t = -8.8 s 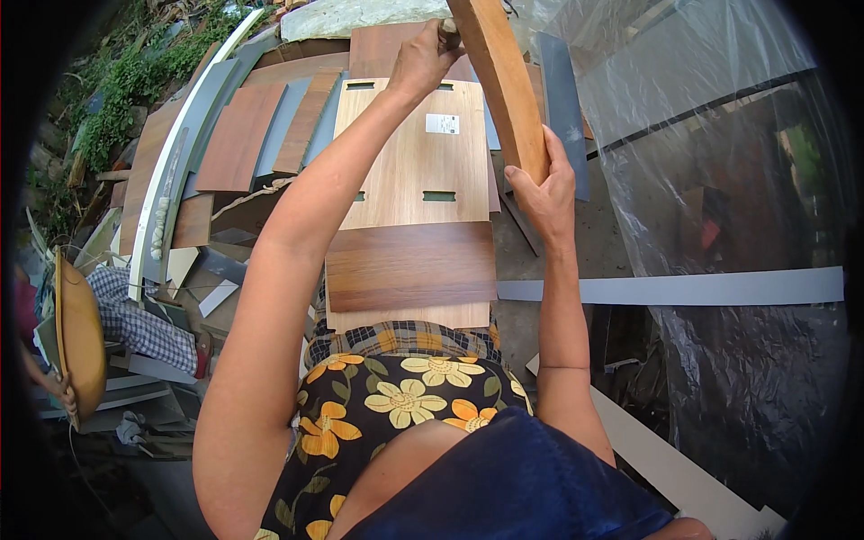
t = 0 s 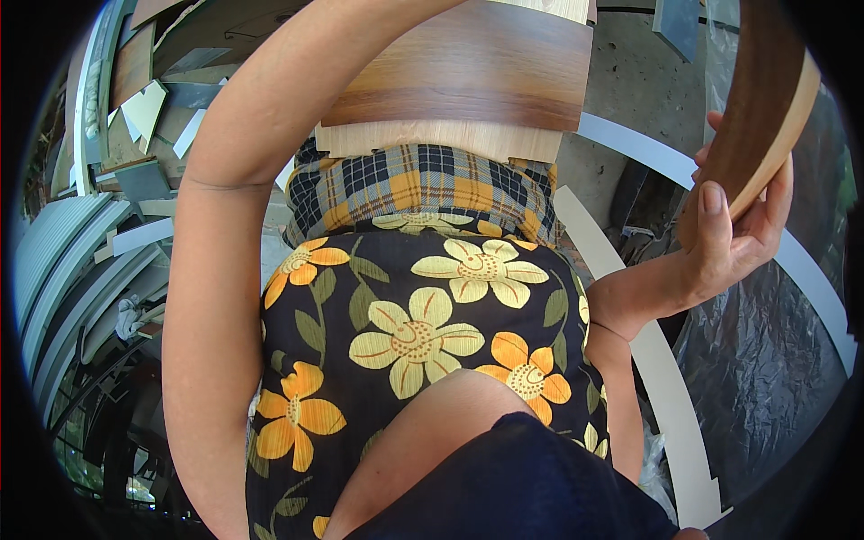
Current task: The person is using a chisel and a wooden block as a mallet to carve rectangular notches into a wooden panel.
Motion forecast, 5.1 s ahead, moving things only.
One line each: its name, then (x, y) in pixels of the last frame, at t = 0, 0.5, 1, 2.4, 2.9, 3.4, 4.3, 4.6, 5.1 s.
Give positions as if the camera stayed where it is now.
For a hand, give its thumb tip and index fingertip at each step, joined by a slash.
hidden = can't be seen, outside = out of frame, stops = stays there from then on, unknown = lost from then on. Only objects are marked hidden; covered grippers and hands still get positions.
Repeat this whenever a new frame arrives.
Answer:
long orange-brown wooden block: (764, 101) (747, 99) (743, 94) (728, 80) (718, 72) (677, 35) (657, 30) (614, 17) outside
right hand: (701, 173)/(770, 126) (685, 163)/(762, 130) (676, 158)/(754, 124) (670, 150)/(746, 110) (668, 155)/(735, 101) (629, 134)/(705, 55) (603, 134)/(689, 42) (582, 120)/(655, 20) (631, 81)/(676, 43)

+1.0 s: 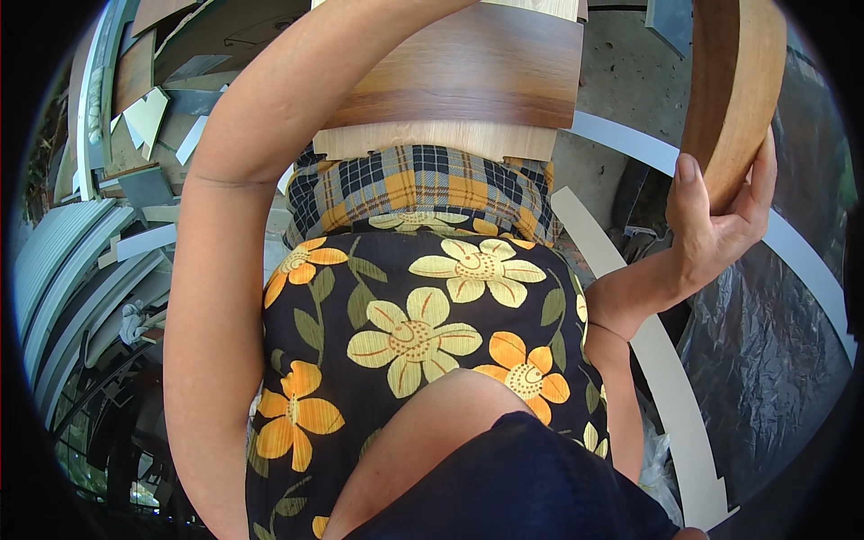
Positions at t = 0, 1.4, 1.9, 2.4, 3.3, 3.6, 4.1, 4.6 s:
long orange-brown wooden block: (736, 84) (720, 70) (709, 62) (663, 26) (641, 21) (597, 10) outside outside
right hand: (672, 153)/(750, 115) (665, 144)/(741, 101) (662, 149)/(729, 92) (621, 129)/(696, 46) (594, 129)/(678, 33) (572, 117)/(642, 12) (625, 77)/(669, 37) (631, 27)/(658, 24)

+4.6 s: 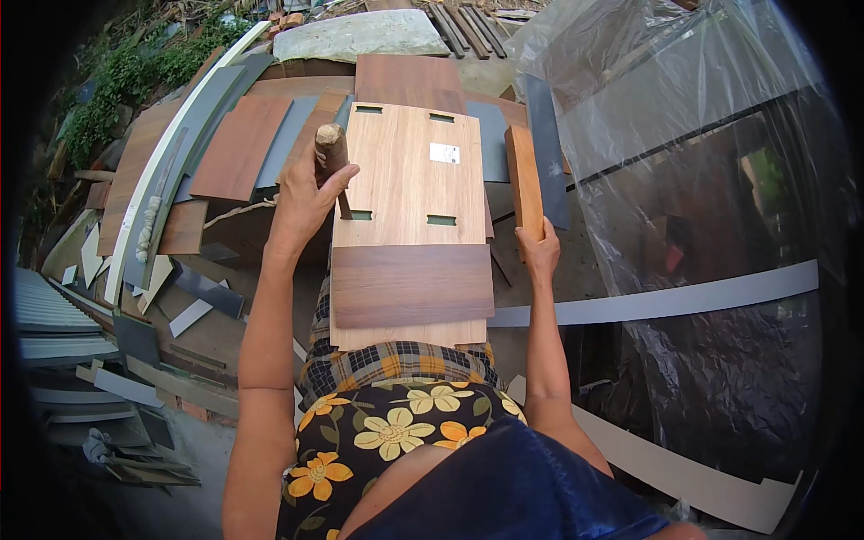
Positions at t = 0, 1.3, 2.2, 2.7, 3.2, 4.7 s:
wooden-handled chisel: (335, 162) (518, 253) (507, 275) (515, 264) (524, 221) (521, 257)
long orange-brown wooden block: (527, 182) (507, 180) stops
light wood panel with notches: (410, 196) (410, 196) (402, 207) (405, 195) (411, 163) (408, 152)
dark brown laminate board: (412, 285) (412, 285) (409, 283) (418, 269) (426, 224) (426, 206)
left hand: (354, 166)/(335, 153) (518, 279)/(507, 236) (334, 232)/(347, 240) (354, 225)/(360, 231) (366, 187)/(359, 201) (371, 215)/(357, 211)
right hand: (519, 228)/(538, 215) (478, 269)/(481, 257) (491, 277)/(492, 282) (500, 261)/(502, 261) (508, 220)/(511, 214) (508, 259)/(509, 248)

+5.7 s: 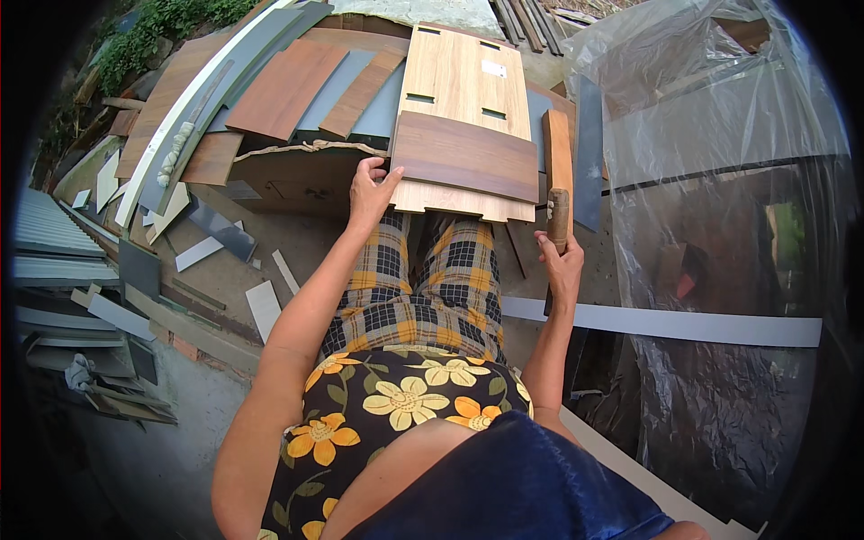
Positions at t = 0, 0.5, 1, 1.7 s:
wooden-handled chisel: (558, 238) (548, 236) (539, 237) (535, 240)
right hand: (542, 235)/(542, 236) (534, 238)/(534, 233) (526, 241)/(525, 235) (521, 244)/(520, 236)

